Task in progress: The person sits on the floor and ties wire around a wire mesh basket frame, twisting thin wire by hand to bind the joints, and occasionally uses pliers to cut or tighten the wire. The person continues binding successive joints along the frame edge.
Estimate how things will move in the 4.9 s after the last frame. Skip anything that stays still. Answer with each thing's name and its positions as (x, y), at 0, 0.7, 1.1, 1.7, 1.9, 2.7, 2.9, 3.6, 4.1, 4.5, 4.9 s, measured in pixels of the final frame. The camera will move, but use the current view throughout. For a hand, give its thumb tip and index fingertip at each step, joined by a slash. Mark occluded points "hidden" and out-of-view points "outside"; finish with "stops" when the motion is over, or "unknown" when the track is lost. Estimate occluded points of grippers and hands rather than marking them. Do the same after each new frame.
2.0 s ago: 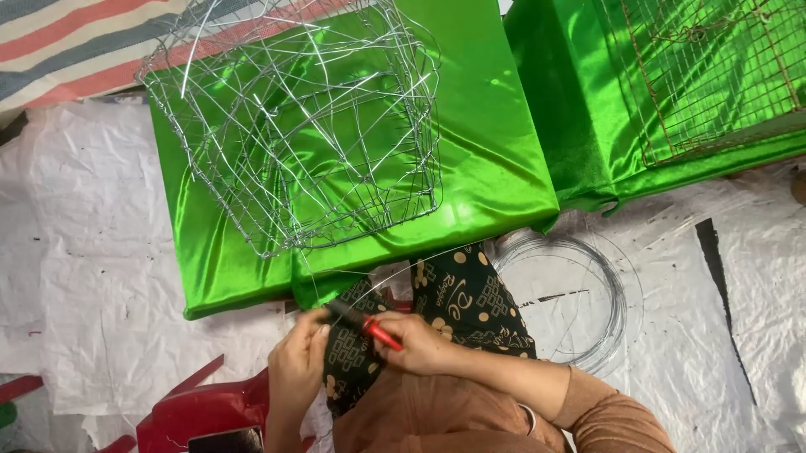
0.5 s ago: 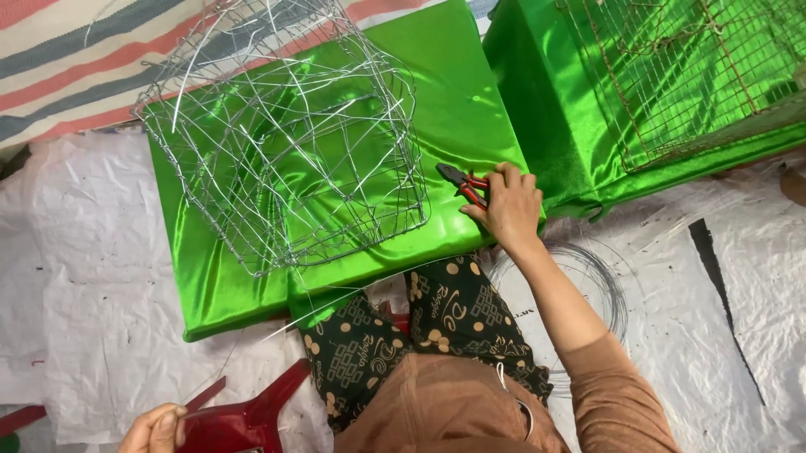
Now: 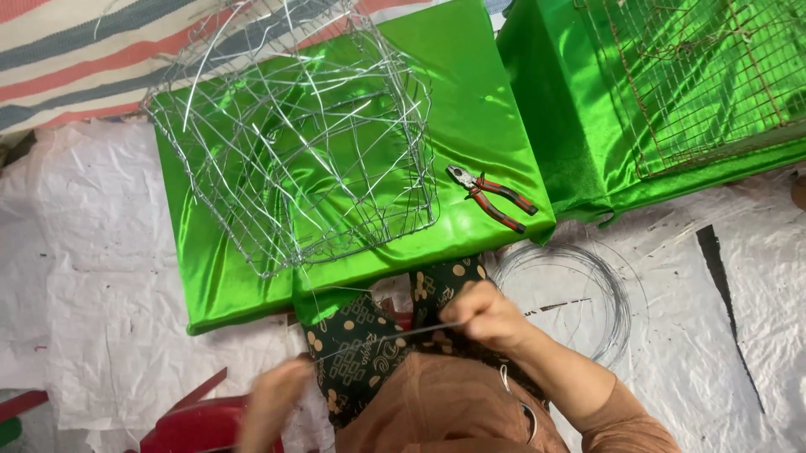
silver wire mesh basket: (302, 143) (302, 143) (302, 143) (302, 143) (302, 143) (302, 143) (302, 143) (302, 143) (297, 132) (285, 110) (287, 105)
thin wire strand: (384, 337) (401, 298) (277, 364) (277, 444) (271, 379) (422, 256) (418, 272) (367, 289) (374, 279) (367, 258) (348, 258)
left hand: (298, 371)/(307, 378) (329, 376)/(337, 372) (236, 435)/(242, 404) (70, 450)/outside outside (354, 274)/(361, 249) (351, 264)/(355, 240) (358, 288)/(346, 273) (336, 260)/(334, 259) (328, 241)/(331, 239) (330, 246)/(330, 234)
right hand: (468, 331)/(467, 337) (481, 276)/(492, 281) (439, 317)/(452, 270) (395, 390)/(367, 343) (411, 364)/(398, 364) (526, 256)/(511, 251) (520, 293)/(506, 296) (403, 295)/(389, 286) (428, 290)/(408, 275) (406, 261)/(396, 257) (370, 265)/(355, 252)

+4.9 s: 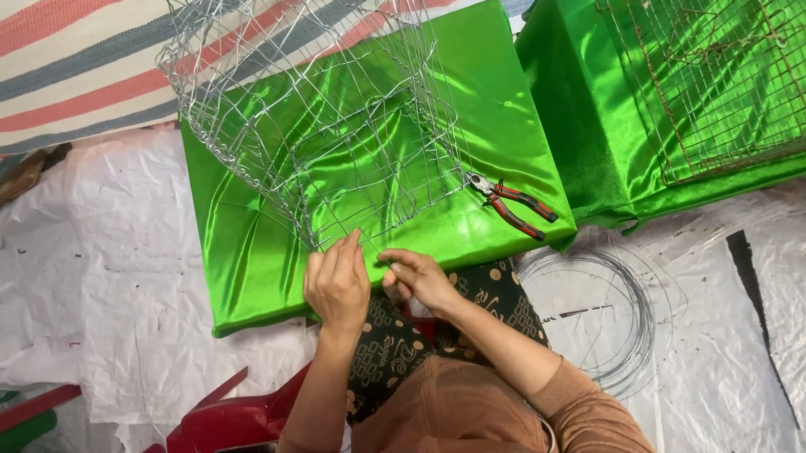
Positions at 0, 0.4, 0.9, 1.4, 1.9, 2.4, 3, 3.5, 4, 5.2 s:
silver wire mesh basket: (322, 108) (326, 108) (337, 101) (336, 102) (336, 104) (333, 111) (324, 115) (327, 114) (327, 120) (339, 120)
thin wire strand: (373, 258) (369, 247) (368, 242) (369, 240) (374, 243) (377, 248) (376, 245) (380, 263) (385, 267) (391, 266)
left hand: (356, 246)/(355, 233) (359, 245)/(354, 221) (360, 245)/(366, 228) (362, 243)/(363, 228) (379, 246)/(373, 248) (384, 251)/(368, 232) (383, 255)/(378, 243) (378, 255)/(374, 244) (379, 259)/(376, 244) (384, 259)/(383, 247)
right hand: (394, 264)/(379, 252) (385, 259)/(375, 242) (376, 251)/(368, 241) (375, 237)/(368, 249) (374, 232)/(371, 251) (382, 244)/(379, 254) (383, 246)/(383, 255) (398, 277)/(383, 276) (403, 280)/(390, 281) (407, 278)/(395, 277)

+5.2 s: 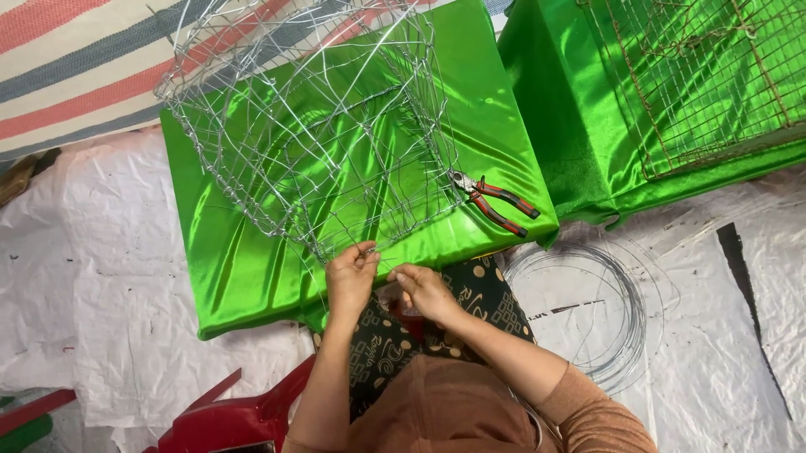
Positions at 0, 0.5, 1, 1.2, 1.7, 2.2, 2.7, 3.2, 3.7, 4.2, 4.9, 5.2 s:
silver wire mesh basket: (315, 123) (309, 130) (315, 134) (317, 137) (320, 133) (324, 127) (329, 120) (333, 119) (337, 125) (325, 119) (312, 110) (313, 109)
thin wire strand: (383, 266) (384, 268) (386, 274) (386, 279) (395, 280) (404, 276) (419, 261) (399, 261) (417, 244) (378, 247) (374, 235) (374, 235)
left hand: (375, 258)/(373, 247) (378, 260)/(374, 253) (376, 266)/(376, 255) (376, 264)/(379, 253) (379, 264)/(385, 260) (381, 259)/(381, 266) (380, 251)/(385, 243) (381, 253)/(389, 248) (382, 264)/(377, 236) (376, 250)/(387, 252) (373, 233)/(377, 240) (375, 234)/(377, 240)
right hand: (399, 277)/(387, 276) (401, 281)/(390, 277) (401, 286)/(389, 290) (398, 290)/(386, 294) (383, 257)/(374, 262) (390, 240)/(374, 241) (431, 272)/(427, 241) (387, 243)/(384, 239) (382, 246)/(390, 247) (367, 242)/(383, 247) (376, 258)/(382, 229) (373, 256)/(384, 234)

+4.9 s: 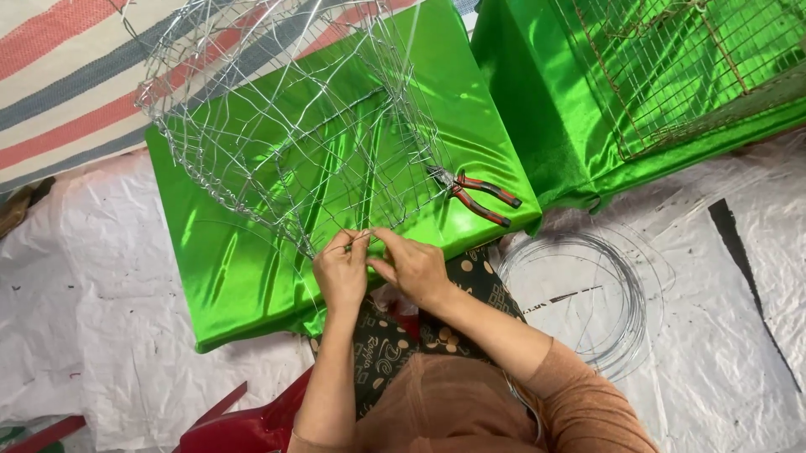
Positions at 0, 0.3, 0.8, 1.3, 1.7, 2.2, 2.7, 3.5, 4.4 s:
red-and-black pliers: (471, 193) (471, 193) (471, 193) (471, 193) (471, 193) (468, 192) (415, 303) (396, 305) (428, 266)
silver wire mesh basket: (297, 118) (298, 118) (297, 122) (295, 126) (293, 123) (294, 125) (289, 144) stops
thin wire strand: (365, 235) (366, 235) (366, 244) (368, 250) (348, 245) (345, 247) (337, 264) (334, 272) (341, 266)
left hand: (364, 233)/(368, 240) (366, 233)/(368, 240) (363, 234)/(370, 243) (366, 235)/(368, 250) (357, 235)/(363, 249) (352, 237)/(359, 252) (349, 244)/(356, 261) stops
right hand: (369, 257)/(373, 229) (366, 256)/(375, 235) (376, 256)/(387, 245) (388, 247)/(380, 241) (404, 254)/(388, 243) (463, 208)/(480, 200) (424, 352)/(411, 341) (407, 337)/(384, 324) (430, 267)/(428, 255)

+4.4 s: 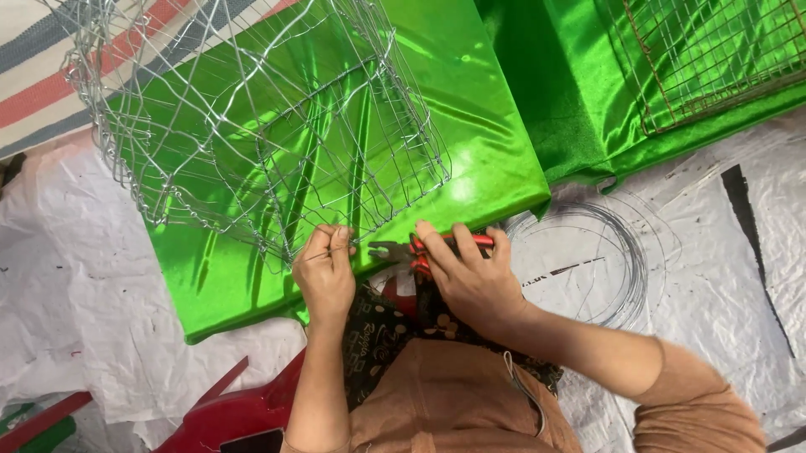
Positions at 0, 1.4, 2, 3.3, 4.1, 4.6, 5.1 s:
red-and-black pliers: (428, 253) (442, 228) (451, 192) (452, 195) (468, 275) (406, 287) (442, 277)
silver wire mesh basket: (267, 121) (259, 121) (267, 101) (279, 106) (279, 116) (280, 134) (286, 132)
thin wire strand: (334, 250) (324, 251) (333, 217) (339, 256) (346, 264) (365, 298) (364, 299)
left hand: (343, 226)/(353, 243) (344, 226)/(350, 237) (339, 215)/(348, 222) (361, 235)/(363, 237) (351, 249)/(359, 236) (368, 246)/(365, 243) (363, 247)/(361, 247)
right hand: (430, 250)/(428, 237) (451, 238)/(460, 232) (348, 232)/(356, 225) (457, 208)/(476, 200) (464, 322)/(476, 322) (417, 325)/(393, 306) (451, 315)/(431, 291)

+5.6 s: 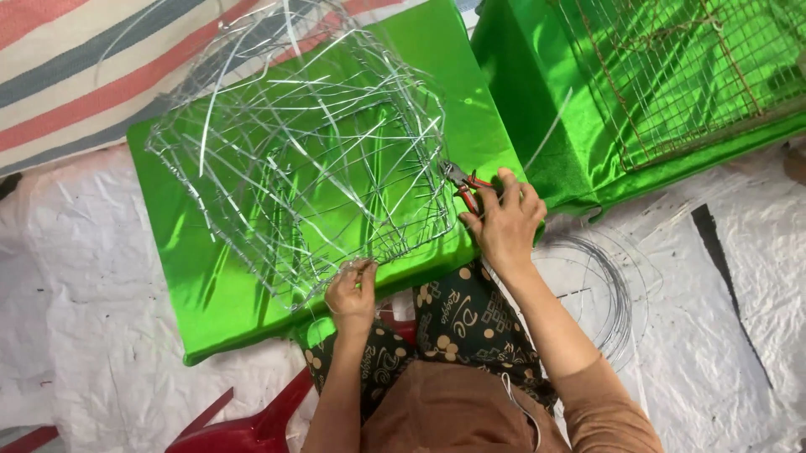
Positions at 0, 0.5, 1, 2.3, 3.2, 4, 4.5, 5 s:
silver wire mesh basket: (305, 157) (310, 159) (283, 160) (303, 158) (311, 161) (311, 161) (319, 156) (321, 145)
thin wire strand: (378, 302) (391, 272) (404, 274) (418, 263) (420, 285) (410, 298) (400, 297) (397, 289)
left hand: (367, 266)/(368, 264) (380, 272)/(372, 266) (361, 269)/(335, 256) (381, 253)/(382, 246) (401, 269)/(403, 265) (411, 300)/(413, 298) (411, 314)/(375, 319) (419, 290)/(354, 252)
right hand: (463, 216)/(480, 193) (388, 265)/(390, 266) (364, 276)/(366, 274) (376, 263)/(379, 263) (454, 260)/(476, 301) (396, 294)/(390, 271) (387, 261)/(379, 243) (373, 260)/(391, 252)

